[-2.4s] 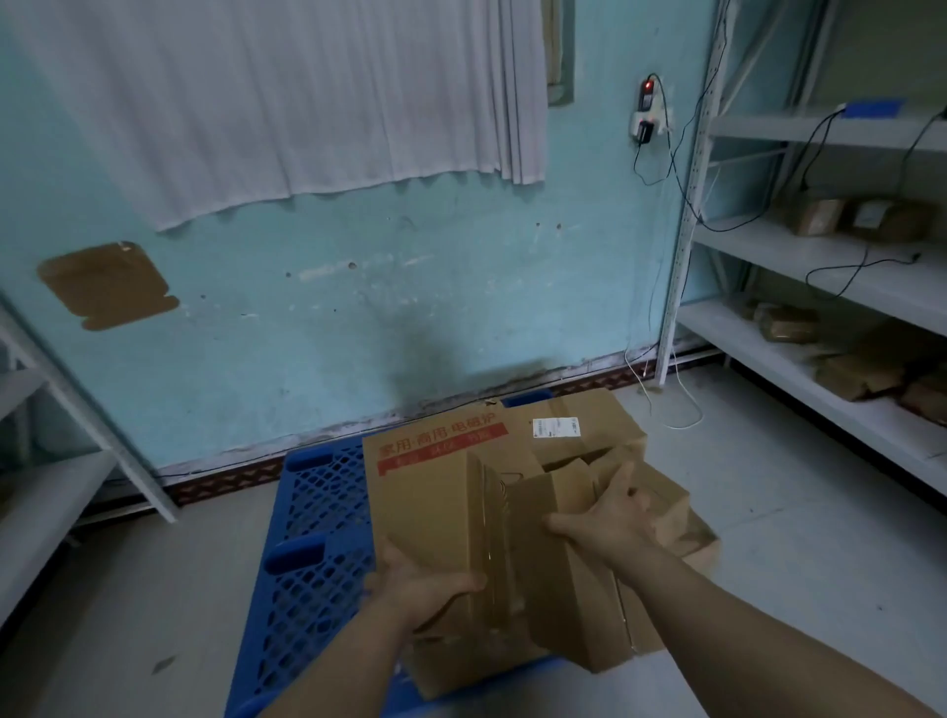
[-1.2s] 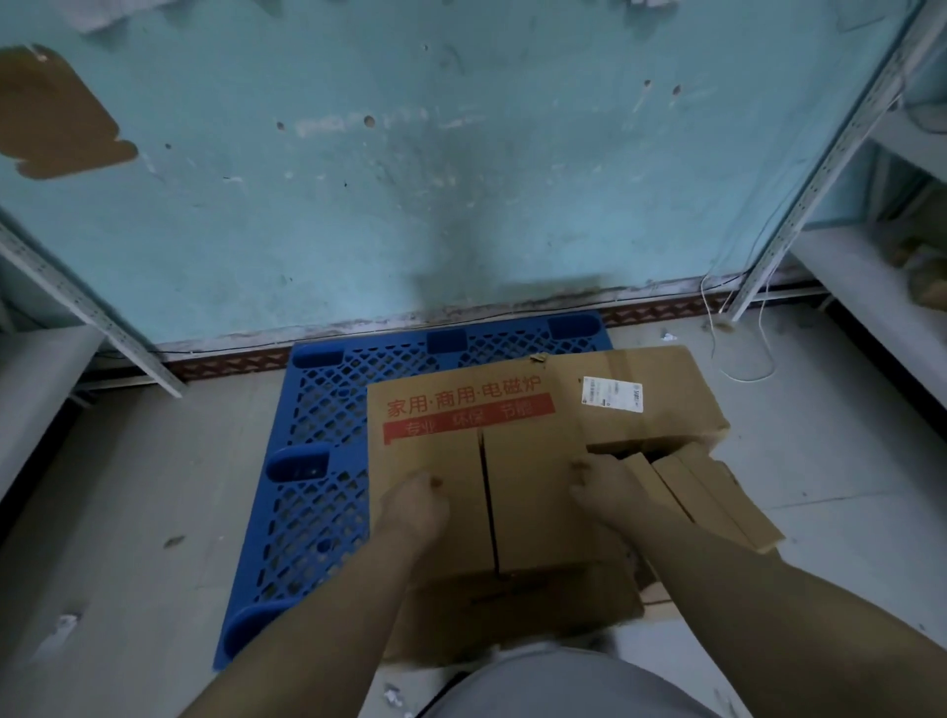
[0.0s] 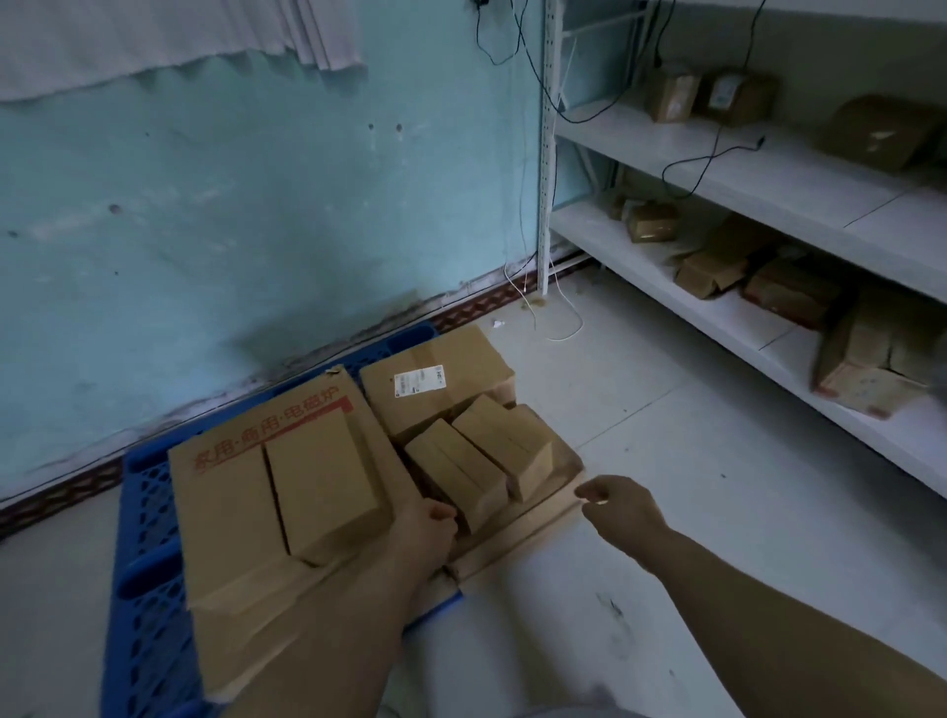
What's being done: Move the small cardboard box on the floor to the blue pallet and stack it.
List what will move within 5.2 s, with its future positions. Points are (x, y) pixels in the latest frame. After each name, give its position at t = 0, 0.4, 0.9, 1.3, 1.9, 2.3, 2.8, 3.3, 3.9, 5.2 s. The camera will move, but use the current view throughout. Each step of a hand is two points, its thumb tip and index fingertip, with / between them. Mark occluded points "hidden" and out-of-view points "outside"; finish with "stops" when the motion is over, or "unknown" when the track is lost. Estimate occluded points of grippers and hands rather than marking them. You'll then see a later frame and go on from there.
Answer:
small cardboard box: (456, 471) (456, 471) (456, 471) (456, 471) (447, 458) (448, 463) (454, 470) (488, 471) (499, 488) (472, 487)
small cardboard box: (505, 443) (505, 443) (505, 443) (505, 443) (495, 426) (524, 432) (529, 415) (496, 423) (473, 443) (431, 410)
left hand: (447, 517)/(452, 514) (504, 549)/(515, 551) (485, 474)/(488, 478) (469, 447)/(453, 447) (464, 467)/(442, 465) (492, 449)/(434, 481) (496, 465)/(444, 484) (488, 455)/(465, 485) (497, 465)/(513, 515) unknown
right hand: (591, 503)/(576, 489) (630, 525)/(611, 516) (567, 432)/(568, 439) (526, 423)/(522, 422) (484, 459)/(496, 412) (534, 428)/(522, 393) (528, 449)/(522, 390) (523, 433)/(495, 399) (505, 430)/(484, 396) (454, 382)/(440, 392)

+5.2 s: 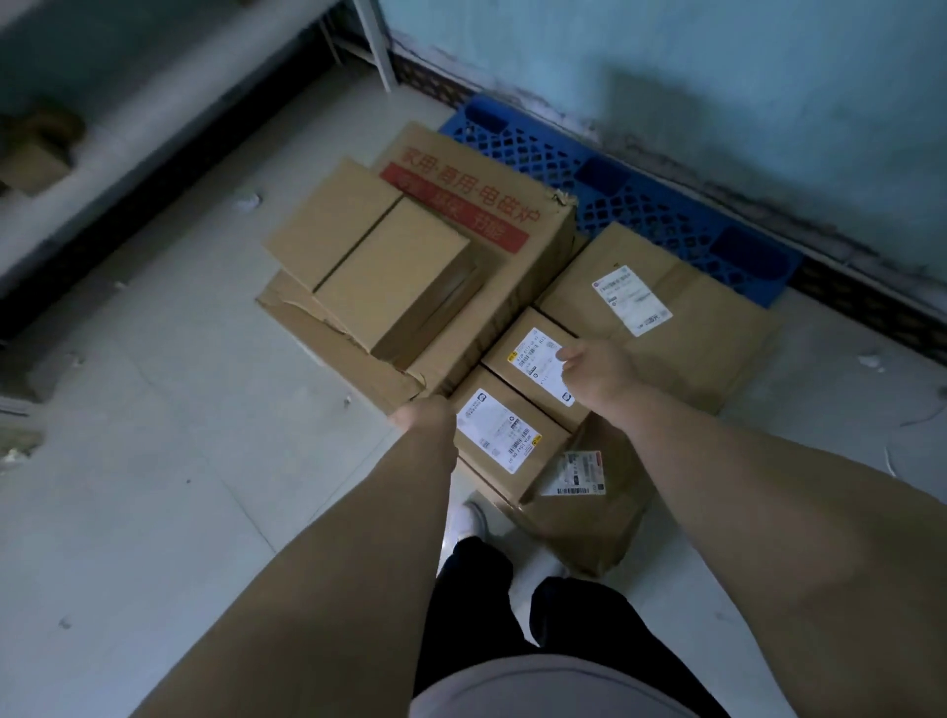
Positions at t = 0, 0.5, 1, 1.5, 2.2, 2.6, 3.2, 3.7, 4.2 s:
small cardboard box: (397, 277) (397, 277) (405, 277) (419, 285) (450, 279) (455, 269) (467, 295) (603, 463) (647, 487)
right hand: (574, 365)/(559, 352) (462, 292)/(464, 272) (414, 294)/(462, 293) (463, 277)/(468, 275) (486, 276)/(483, 282) (467, 253)/(522, 277) (424, 270)/(505, 308) (597, 445)/(624, 429) (647, 465)/(680, 432)

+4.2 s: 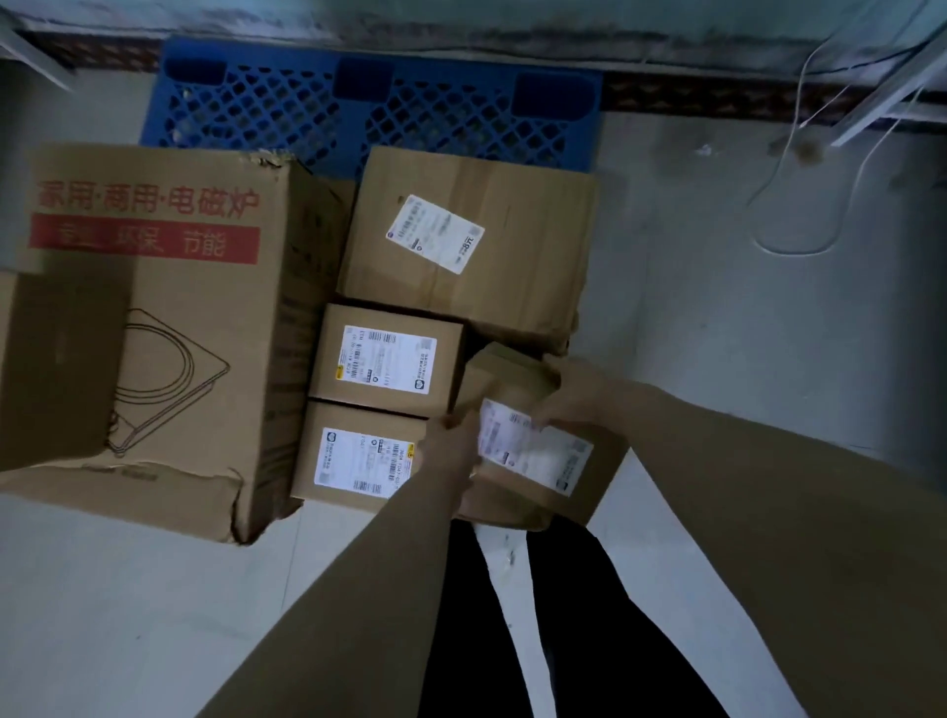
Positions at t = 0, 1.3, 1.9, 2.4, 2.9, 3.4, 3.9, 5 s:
small cardboard box: (52, 367) (52, 367) (52, 367) (52, 367) (103, 352) (168, 343) (293, 389) (526, 532)
small cardboard box: (539, 437) (522, 394) (525, 383) stops
left hand: (481, 414)/(471, 422) (472, 460)/(474, 443) (372, 419)/(367, 402) outside outside (13, 372)/(106, 396) (241, 528)/(120, 394) (471, 546)/(444, 483)
right hand: (523, 422)/(548, 355) (571, 413)/(602, 378) unknown

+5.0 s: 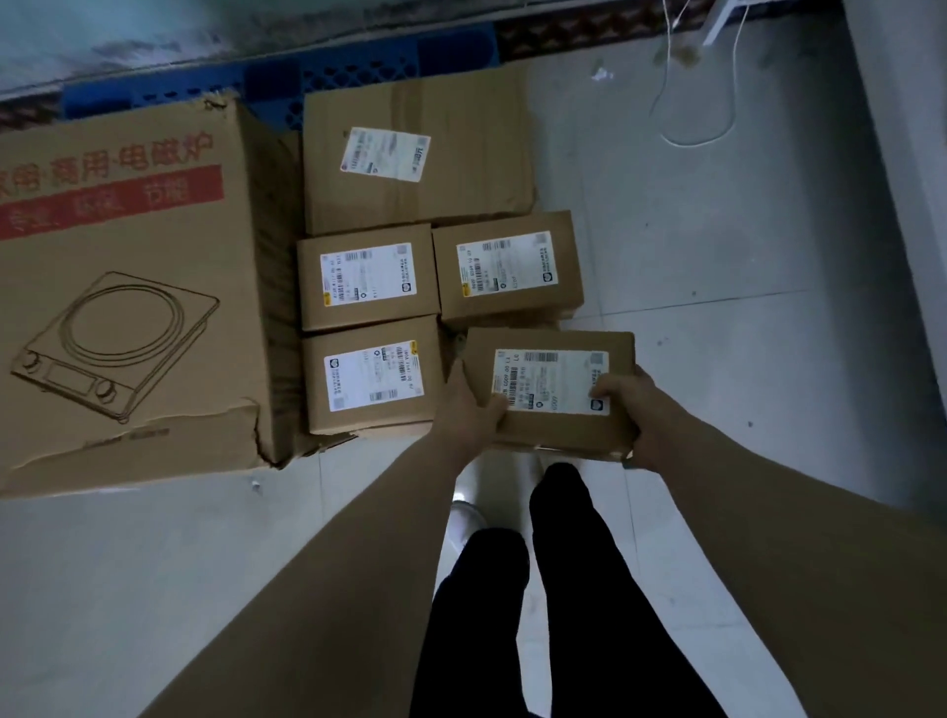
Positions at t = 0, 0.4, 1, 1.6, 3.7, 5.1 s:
small cardboard box: (549, 389) (513, 367) (516, 368) (508, 379) (508, 379) hidden
left hand: (503, 397)/(462, 360) (467, 399)/(430, 362) (469, 421)/(413, 358) (359, 420)/(382, 402) outside (207, 455)/(174, 443)
right hand: (584, 397)/(602, 364) (559, 383)/(578, 347) (539, 353)/(573, 305) (509, 418)/(497, 393) outside (294, 463)/(307, 448)

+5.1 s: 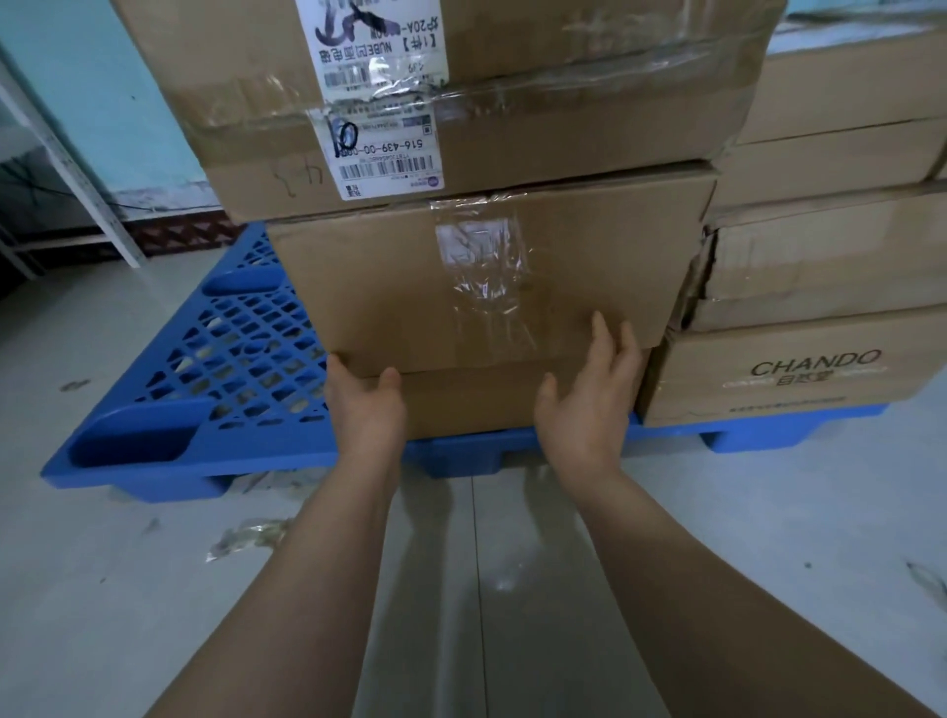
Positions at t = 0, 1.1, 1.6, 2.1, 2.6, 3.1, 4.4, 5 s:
flat plain cardboard box: (481, 400) (499, 387) (491, 385) (482, 382) (496, 388) (492, 395) stops
large induction cooker box with red print: (459, 89) (459, 89) (459, 89) (459, 89) (459, 89) (459, 89) (459, 89) (499, 73)
left hand: (381, 361)/(326, 346) (383, 404)/(357, 377) (379, 393)/(337, 374) (370, 399)/(331, 372) (372, 417)/(341, 384) (353, 370)/(299, 342) (365, 310)/(300, 288) (311, 198)/(226, 119)
right hand: (552, 369)/(602, 307) (605, 409)/(639, 381) (588, 409)/(630, 368) (593, 398)/(635, 355) (607, 402)/(639, 360) (633, 353)/(660, 310) (641, 310)/(683, 264) (657, 153)/(735, 95)

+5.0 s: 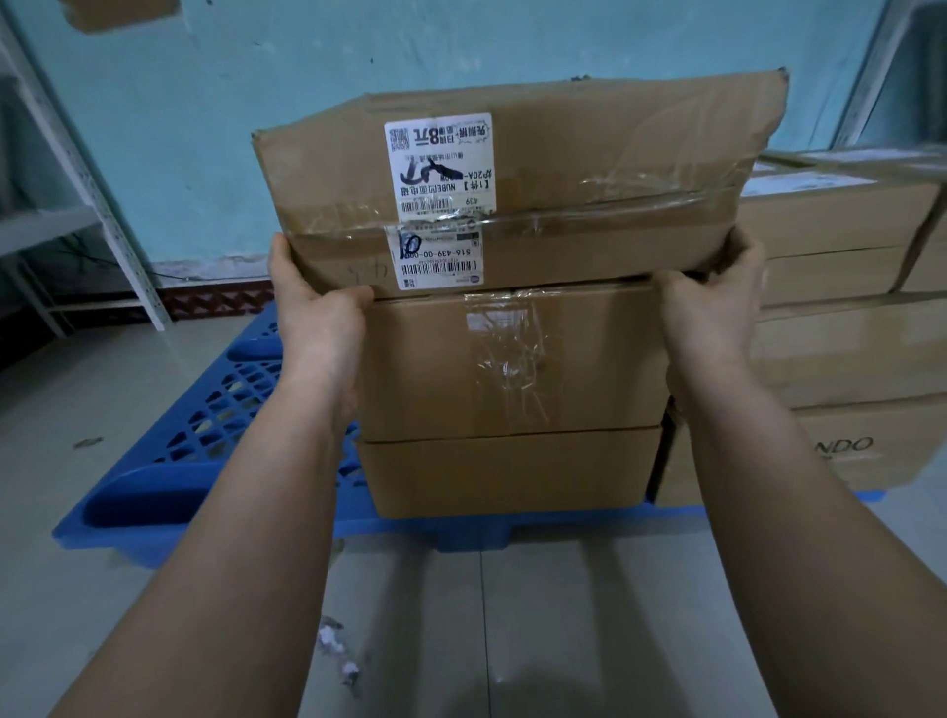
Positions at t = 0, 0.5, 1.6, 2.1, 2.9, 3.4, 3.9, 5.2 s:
large induction cooker box with red print: (518, 189) (462, 177) stops
CHANDO cardboard box: (814, 452) (814, 452) (817, 448) (795, 449) (765, 444) (784, 448) stops
left hand: (370, 294)/(307, 230) (540, 387)/(540, 343) (726, 418)/(680, 397) (709, 430)/(663, 411) (689, 465)/(662, 448) (697, 494)/(694, 475) (905, 450)/(867, 447) unknown
right hand: (657, 270)/(717, 227) (778, 425)/(800, 378) (945, 387)/outside (929, 409)/outside (854, 448)/(907, 455) (756, 496)/(760, 473) outside unknown

